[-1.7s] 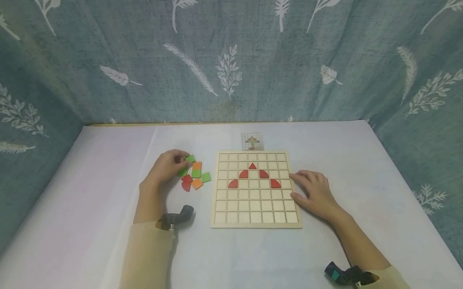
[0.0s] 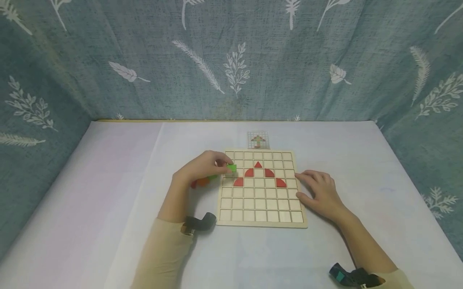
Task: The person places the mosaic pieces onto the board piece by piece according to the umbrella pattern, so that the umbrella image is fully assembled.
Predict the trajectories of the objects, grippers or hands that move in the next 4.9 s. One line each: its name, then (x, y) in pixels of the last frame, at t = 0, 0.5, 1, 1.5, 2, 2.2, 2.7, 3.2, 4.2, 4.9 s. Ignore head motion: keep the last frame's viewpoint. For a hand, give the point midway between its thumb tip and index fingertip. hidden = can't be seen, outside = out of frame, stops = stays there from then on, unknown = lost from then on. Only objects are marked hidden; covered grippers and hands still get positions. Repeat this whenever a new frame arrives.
green square mosaic tile: (232, 168) (248, 170) (256, 172) (260, 173) stops
orange square mosaic tile: (203, 163) (203, 163) (203, 163) (203, 163) (203, 163) (203, 163) hidden hidden (211, 163) (232, 168)
left hand: (226, 169) (242, 171) (250, 173) (254, 174) (254, 174) (253, 173) (230, 167) (206, 162) (205, 164) (227, 169)

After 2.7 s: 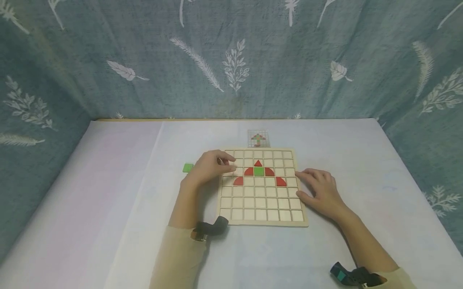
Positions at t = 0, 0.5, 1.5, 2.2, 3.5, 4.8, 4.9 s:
orange square mosaic tile: hidden hidden (211, 162) (232, 167) (257, 182) stops
left hand: (230, 165) (205, 161) (205, 163) (226, 168) (251, 180) (225, 170) (219, 170)

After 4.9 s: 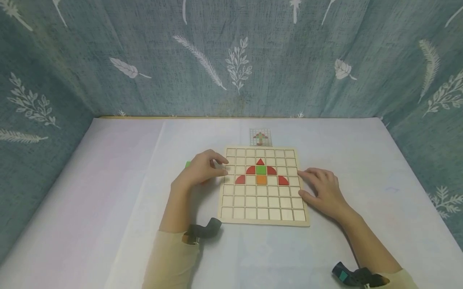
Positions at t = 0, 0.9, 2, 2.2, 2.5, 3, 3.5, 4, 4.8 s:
green square mosaic tile: hidden (215, 181) (229, 175) (237, 175) (251, 174) (264, 178) (272, 180) stops
left hand: (221, 169) (209, 173) (220, 175) (229, 176) (242, 175) (256, 180) (264, 181) (267, 181) (238, 169)

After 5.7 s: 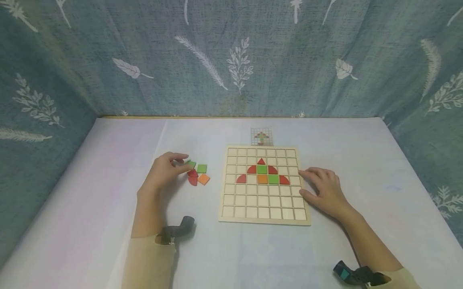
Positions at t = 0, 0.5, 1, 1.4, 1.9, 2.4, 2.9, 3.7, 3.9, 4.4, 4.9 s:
green square mosaic tile: (191, 165) (191, 166) (191, 162) (211, 160) (235, 170) (249, 177) stops
left hand: (185, 162) (181, 165) (182, 164) (201, 162) (226, 170) (241, 176) (242, 178) (216, 165) (204, 165) (198, 167) (198, 167)

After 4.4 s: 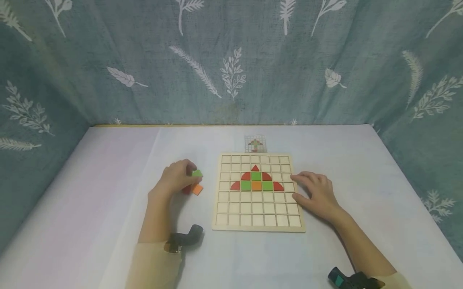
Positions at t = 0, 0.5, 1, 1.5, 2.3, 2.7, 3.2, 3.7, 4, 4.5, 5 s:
green square mosaic tile: (197, 174) (198, 173) (214, 179) (229, 183) (254, 197) (258, 196) stops
left hand: (192, 174) (192, 174) (208, 180) (223, 184) (247, 197) (253, 199) (247, 196) (232, 196) (219, 193) (196, 188) (196, 189)

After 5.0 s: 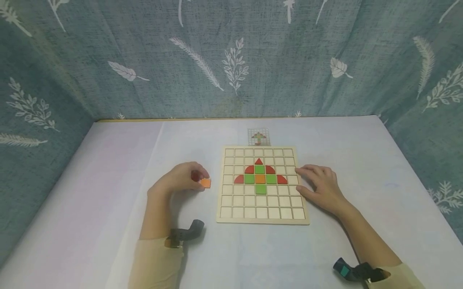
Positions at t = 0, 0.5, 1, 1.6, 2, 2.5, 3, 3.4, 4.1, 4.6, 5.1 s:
orange square mosaic tile: (205, 183) (211, 181) (222, 183) (246, 196) (253, 198) (258, 200) (262, 200) stops
left hand: (199, 183) (204, 182) (214, 183) (239, 196) (246, 197) (251, 200) (254, 201) (255, 200) (244, 199) (226, 192) (201, 184)

